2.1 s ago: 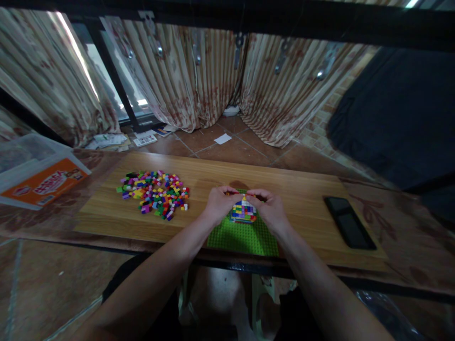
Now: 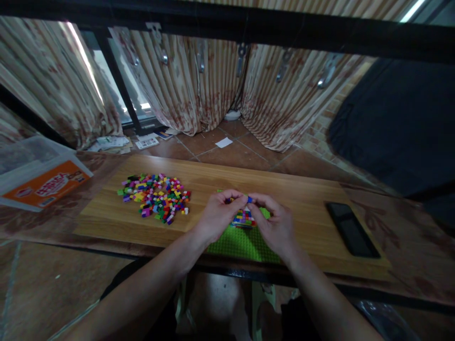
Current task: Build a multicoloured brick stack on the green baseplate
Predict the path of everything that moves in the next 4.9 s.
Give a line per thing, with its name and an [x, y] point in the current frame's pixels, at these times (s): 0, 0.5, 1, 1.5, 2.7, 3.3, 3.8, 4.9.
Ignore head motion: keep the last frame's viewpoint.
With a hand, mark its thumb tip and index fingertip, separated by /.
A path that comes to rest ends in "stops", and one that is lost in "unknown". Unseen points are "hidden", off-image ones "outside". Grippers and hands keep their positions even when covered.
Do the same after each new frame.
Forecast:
handful of mixed bricks: [228, 201] [229, 201] [223, 199] [222, 200] [222, 199] [222, 198] [213, 191] [215, 192]
small blue brick: [250, 200] [250, 201] [264, 196] [255, 203] [250, 200] stops
small white brick: hidden hidden [231, 189] [228, 191] [228, 192] [228, 191] [217, 183] [221, 185]
black smartphone: [351, 229] [351, 229] [351, 229] [351, 229] [351, 229] [351, 229] [351, 229] [343, 222]
left hand: [250, 198]/[250, 202] [251, 197]/[249, 203] [232, 189]/[232, 193] [230, 189]/[228, 194] [229, 192]/[229, 195] [229, 192]/[228, 194] [219, 188]/[219, 188] [220, 188]/[222, 188]
right hand: [250, 206]/[246, 200] [251, 204]/[250, 202] [263, 200]/[262, 194] [253, 204]/[253, 201] [250, 202]/[250, 199] [267, 190]/[264, 189] [356, 212]/[371, 213] [327, 222]/[350, 217]

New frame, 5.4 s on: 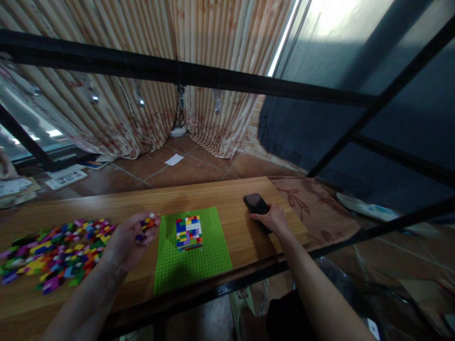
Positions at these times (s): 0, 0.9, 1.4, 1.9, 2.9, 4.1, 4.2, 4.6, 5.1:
handful of mixed bricks: [147, 227] [147, 227] [146, 229] [154, 234] hidden [163, 234] stops
small white brick: [153, 217] [153, 216] [153, 218] [165, 220] [189, 222] [199, 220] stops
black smartphone: [259, 211] [247, 216] [259, 211] [264, 209] [268, 212] stops
right hand: [252, 214]/[267, 206] [239, 223]/[255, 211] [250, 215]/[266, 208] [252, 199]/[260, 192] [190, 224]/[189, 223] [199, 223]/[199, 223] [200, 221]/[200, 223] [197, 220]/[200, 221] [194, 220]/[196, 220]

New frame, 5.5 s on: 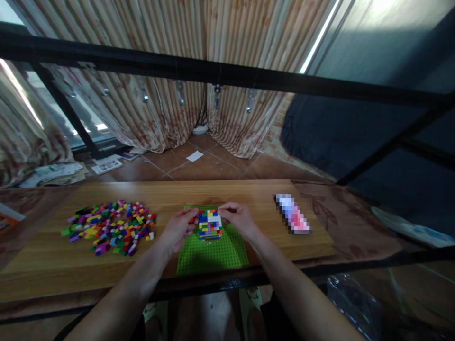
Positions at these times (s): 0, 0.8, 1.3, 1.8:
handful of mixed bricks: [192, 221] [188, 217] [198, 220] [203, 230]
left hand: [203, 210]/[196, 218] [193, 203]/[197, 212] [204, 213]/[208, 212] [212, 214]/[217, 214]
right hand: [218, 211]/[219, 213] [224, 201]/[219, 213] [218, 215]/[213, 215] [208, 223]/[202, 220]

